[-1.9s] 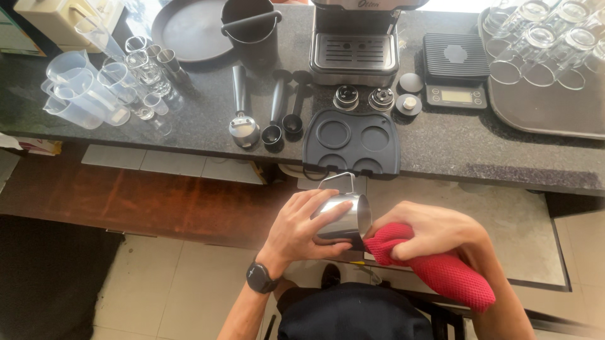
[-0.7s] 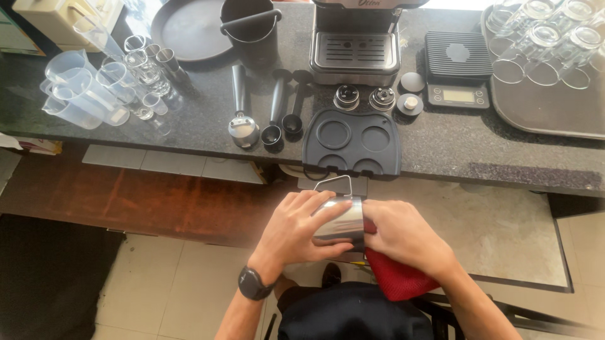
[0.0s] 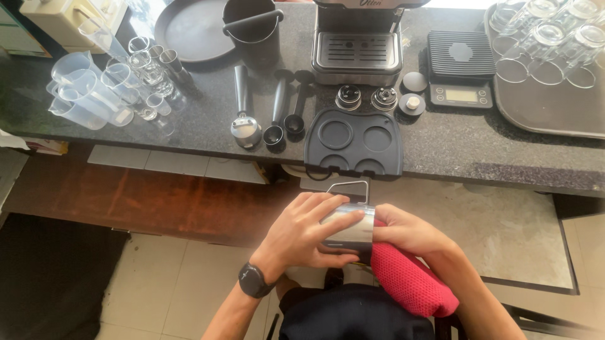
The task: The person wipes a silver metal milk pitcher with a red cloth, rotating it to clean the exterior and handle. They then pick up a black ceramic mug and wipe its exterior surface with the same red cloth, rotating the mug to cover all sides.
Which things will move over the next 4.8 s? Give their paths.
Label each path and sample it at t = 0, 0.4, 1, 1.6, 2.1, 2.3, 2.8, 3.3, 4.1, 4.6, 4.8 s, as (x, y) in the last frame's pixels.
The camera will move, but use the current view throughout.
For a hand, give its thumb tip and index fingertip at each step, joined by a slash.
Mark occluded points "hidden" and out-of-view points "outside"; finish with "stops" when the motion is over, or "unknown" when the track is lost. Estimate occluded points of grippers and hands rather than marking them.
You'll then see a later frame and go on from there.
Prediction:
silver metal milk pitcher: (348, 229) (334, 224) (322, 226) (319, 234) (307, 224) (323, 226) (332, 220) (346, 227) (333, 215) (316, 232) (319, 225)
red cloth: (410, 280) (404, 243) (372, 236) (374, 234) (394, 249) (357, 247) (317, 191) (300, 189) (280, 226) (256, 208) (257, 198)
left hand: (353, 256)/(359, 213) (336, 244)/(328, 196) (280, 212)/(323, 201) (282, 226)/(312, 206) (264, 218)/(321, 197) (285, 218)/(330, 204) (315, 224)/(324, 204) (302, 198)/(291, 171) (288, 201)/(290, 183) (266, 195)/(275, 182) (262, 199)/(268, 184)
right hand: (362, 232)/(345, 225) (402, 207)/(394, 186) (371, 222)/(370, 193) (361, 232)/(356, 202) (384, 223)/(373, 197) (364, 211)/(363, 193) (328, 246)/(355, 199) (363, 235)/(345, 217) (353, 219)/(330, 195) (315, 244)/(324, 211) (312, 241)/(333, 201)

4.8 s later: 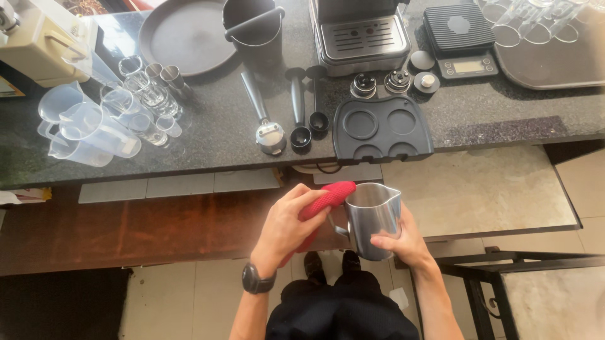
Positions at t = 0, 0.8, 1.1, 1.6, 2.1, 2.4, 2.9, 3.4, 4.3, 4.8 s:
silver metal milk pitcher: (374, 221) (353, 210) (350, 195) (347, 204) (360, 229) (355, 253) (359, 253) (377, 221) (358, 223) (342, 233)
red cloth: (320, 208) (320, 195) (331, 216) (327, 214) (322, 209) (321, 214) (331, 212) (346, 206) (336, 203) (326, 204)
left hand: (326, 208)/(327, 191) (320, 211)/(322, 185) (343, 218)/(340, 196) (340, 227)/(334, 209) (313, 223)/(333, 209) (312, 222)/(337, 218) (320, 231)/(350, 222) (338, 231)/(352, 196) (336, 230)/(341, 196) (326, 230)/(331, 198)
right hand: (375, 239)/(379, 195) (342, 234)/(366, 184) (344, 212)/(365, 174) (339, 224)/(361, 182) (356, 253)/(357, 197) (368, 279)/(346, 217) (375, 273)/(352, 218) (379, 228)/(376, 193) (371, 216)/(352, 207) (350, 226)/(347, 207)

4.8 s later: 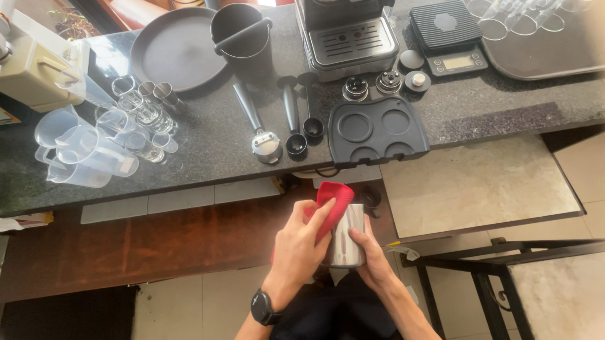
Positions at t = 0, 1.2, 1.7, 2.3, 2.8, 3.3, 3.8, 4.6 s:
silver metal milk pitcher: (346, 235) (358, 235) (352, 227) (341, 232) (341, 232) (342, 220) (342, 230) (338, 224)
red cloth: (329, 208) (335, 223) (326, 222) (311, 218) (316, 221) (320, 231) (315, 217) (314, 222)
left hand: (331, 234)/(333, 202) (343, 240)/(345, 212) (337, 241)/(335, 210) (327, 234)/(321, 207) (332, 235)/(325, 208) (336, 244)/(334, 218) (331, 229)/(327, 200) (336, 235)/(331, 208)
right hand: (354, 228)/(349, 209) (379, 220)/(356, 216) (375, 216)/(355, 210) (353, 217)/(341, 211) (352, 218)/(346, 206) (349, 212)/(356, 194) (364, 210)/(341, 208) (363, 211)/(349, 210)

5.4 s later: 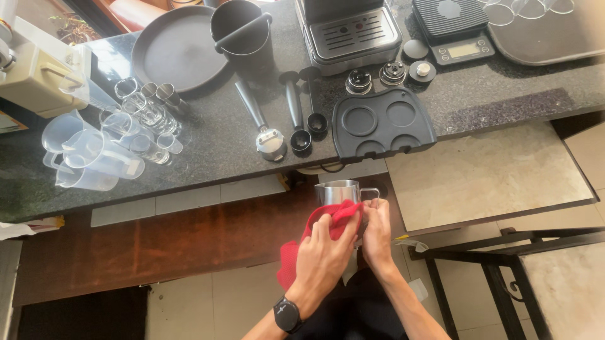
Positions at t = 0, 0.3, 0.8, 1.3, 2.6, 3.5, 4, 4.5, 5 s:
silver metal milk pitcher: (338, 206) (339, 203) (340, 200) (356, 195) (369, 50) (334, 28) (332, 31) (332, 25) (334, 23)
red cloth: (320, 227) (322, 225) (321, 214) (330, 213) (353, 160) (323, 90) (324, 90) (324, 89) (322, 108)
left hand: (351, 236)/(355, 209) (350, 238)/(353, 209) (348, 222)/(356, 194) (342, 229)/(341, 203) (363, 127)/(339, 76) (333, 52)/(313, 11) (333, 51)/(312, 15) (334, 48)/(314, 10) (319, 75)/(314, 43)
right hand: (367, 207)/(366, 206) (368, 205)/(366, 207) (370, 205)/(364, 202) (399, 196)/(389, 198) (389, 71)/(392, 65) (342, 45)/(345, 38) (335, 40)/(346, 33) (335, 34)/(346, 26) (367, 47)/(374, 32)

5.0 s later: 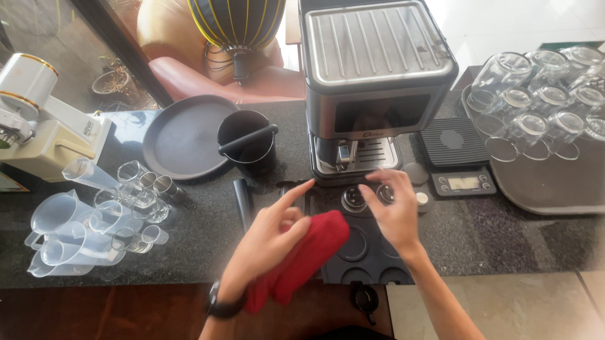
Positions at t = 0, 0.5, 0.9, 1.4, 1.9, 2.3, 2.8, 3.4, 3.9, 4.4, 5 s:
red cloth: (302, 259) outside outside outside outside outside outside outside outside outside outside
black mug with spout: (364, 297) (364, 297) (364, 297) (345, 337) outside outside outside outside outside outside outside
left hand: (304, 225)/(307, 183) outside/(209, 326) (234, 322)/(241, 303) outside/(249, 329) outside outside outside outside outside outside outside
right hand: (362, 188)/(372, 175) (368, 309)/(369, 308) (353, 273)/(368, 267) (352, 337)/(362, 332) outside outside outside outside (407, 336)/(391, 336) outside (433, 319)/(419, 323)

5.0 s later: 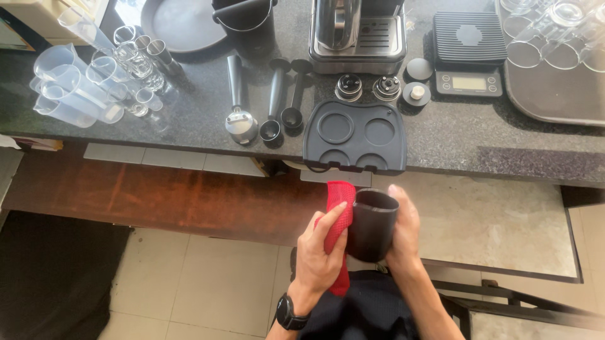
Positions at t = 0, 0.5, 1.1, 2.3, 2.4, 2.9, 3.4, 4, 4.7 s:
red cloth: (337, 229) (346, 226) (352, 224) (349, 222) (349, 219) (349, 237) (353, 250) (353, 204) (330, 280)
black mug with spout: (372, 226) (384, 211) (388, 209) (387, 213) (389, 212) (405, 210) (400, 206) (391, 213) (379, 214)
left hand: (344, 229)/(343, 201) (353, 225)/(352, 197) (357, 225)/(357, 195) (359, 232)/(359, 198) (356, 232)/(361, 194) (362, 243)/(372, 213) (371, 250)/(380, 218) (351, 228)/(368, 205) (352, 251)/(365, 234)
right hand: (398, 192)/(384, 195) (419, 178)/(403, 183) (427, 177)/(414, 188) (416, 203)/(420, 221) (412, 206)/(422, 227) (392, 209)/(415, 239) (399, 205)/(417, 234) (397, 203)/(423, 224) (372, 215)/(393, 242)

